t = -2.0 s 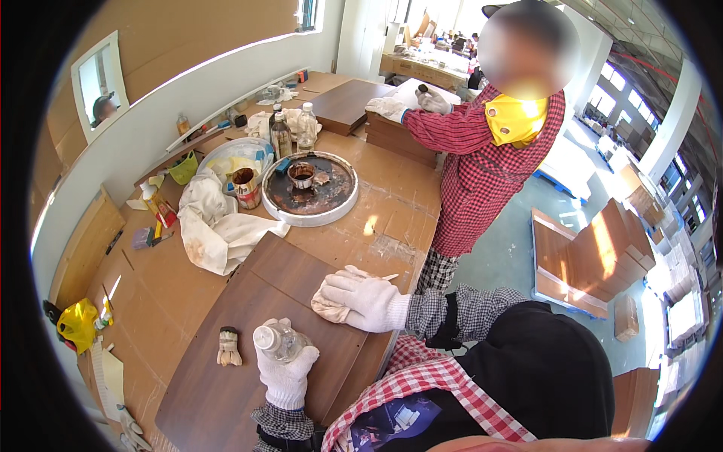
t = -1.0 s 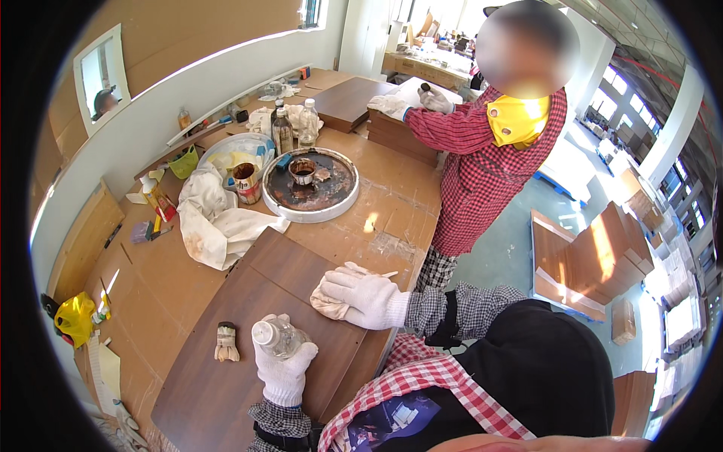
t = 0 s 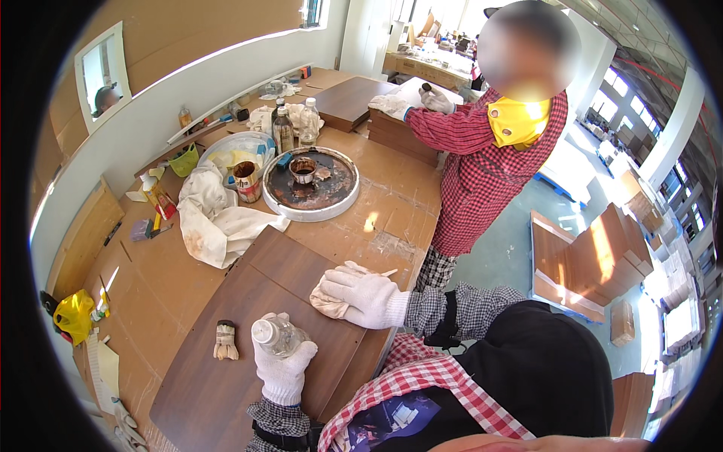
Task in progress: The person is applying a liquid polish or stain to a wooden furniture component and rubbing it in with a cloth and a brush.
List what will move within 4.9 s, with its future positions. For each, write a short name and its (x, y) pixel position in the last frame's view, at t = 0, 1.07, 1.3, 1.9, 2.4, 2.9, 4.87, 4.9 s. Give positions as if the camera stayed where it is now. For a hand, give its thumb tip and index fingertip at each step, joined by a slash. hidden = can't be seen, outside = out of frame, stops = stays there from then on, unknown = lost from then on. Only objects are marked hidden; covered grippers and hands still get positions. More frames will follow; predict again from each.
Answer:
clear plastic bottle with white cap: (277, 336) (295, 330) (305, 332) (311, 335) (289, 338) stops
small stained beige rag: (332, 298) (344, 301) (319, 290) (218, 286) (249, 255) (293, 278) (284, 235) (290, 238)
left hand: (312, 347)/(271, 315) (325, 345)/(282, 316) (334, 347)/(294, 315) (340, 350)/(302, 316) (323, 352)/(285, 318) stops
right hand: (340, 310)/(325, 290) (349, 313)/(335, 295) (326, 300)/(313, 281) (225, 297)/(220, 288) (254, 267)/(242, 251) (301, 291)/(284, 275) (282, 234)/(277, 211) (288, 240)/(283, 215)

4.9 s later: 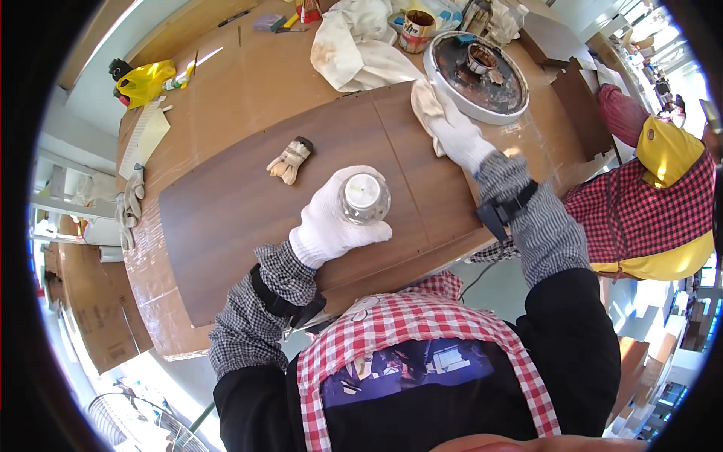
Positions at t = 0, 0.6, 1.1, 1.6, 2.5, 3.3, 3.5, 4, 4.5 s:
clear plastic bottle with white cap: (365, 198) (269, 98) (247, 80) (237, 111) (242, 106) stops
small stained beige rag: (427, 107) (501, 151) (500, 159) (497, 153) (500, 171) (475, 226) (503, 209) (366, 188) (362, 278)
cloth-wrapped brush with dark tip: (290, 160) (290, 160) (290, 160) (290, 160) (239, 139) (249, 144) stops
left hand: (385, 236)/(370, 176) (276, 87)/(267, 70) (261, 80)/(230, 71) (251, 110)/(213, 106) (256, 149)/(249, 123) (270, 157)/(262, 128) (266, 155)/(259, 129) (271, 155)/(265, 130) (275, 154)/(266, 130)
right hand: (425, 108)/(434, 83) (500, 162)/(518, 134) (465, 182)/(473, 160) (462, 178)/(469, 159) (505, 172)/(497, 151) (484, 220)/(472, 215) (501, 206)/(487, 199) (373, 199)/(366, 200) (362, 243)/(355, 245)

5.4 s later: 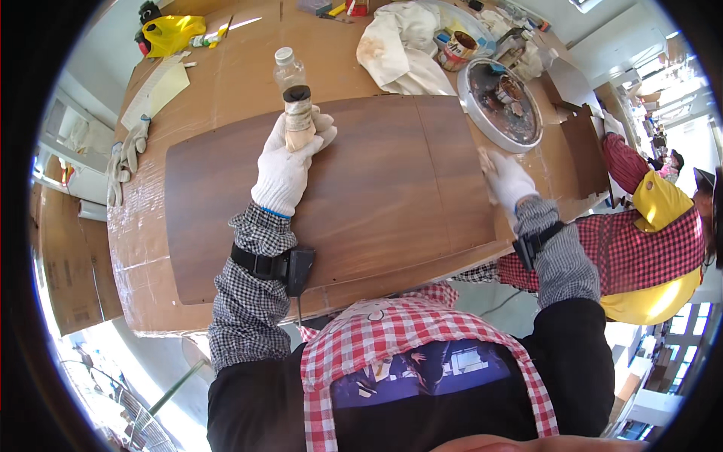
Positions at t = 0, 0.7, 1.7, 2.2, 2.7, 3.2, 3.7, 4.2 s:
clear plastic bottle with white cap: (289, 71) (289, 71) (287, 89) (290, 80) (294, 67) stops
small stained beige rag: (489, 169) (506, 194) stops
cloth-wrapped brush with dark tip: (298, 116) (395, 196) (437, 209) (443, 204) (406, 203) (334, 188) (322, 179) (321, 195)
left hand: (315, 141)/(309, 110) (397, 198)/(402, 160) (292, 65)/(279, 52) (324, 68)/(298, 32) (433, 239)/(434, 172) (289, 256)/(258, 188) unknown
right hand: (485, 167)/(487, 151) (387, 206)/(373, 200) (440, 147)/(404, 152) (446, 144)/(405, 149) (426, 153)/(388, 156) (363, 170)/(340, 173) (349, 155)/(330, 163) (354, 162)/(324, 169)

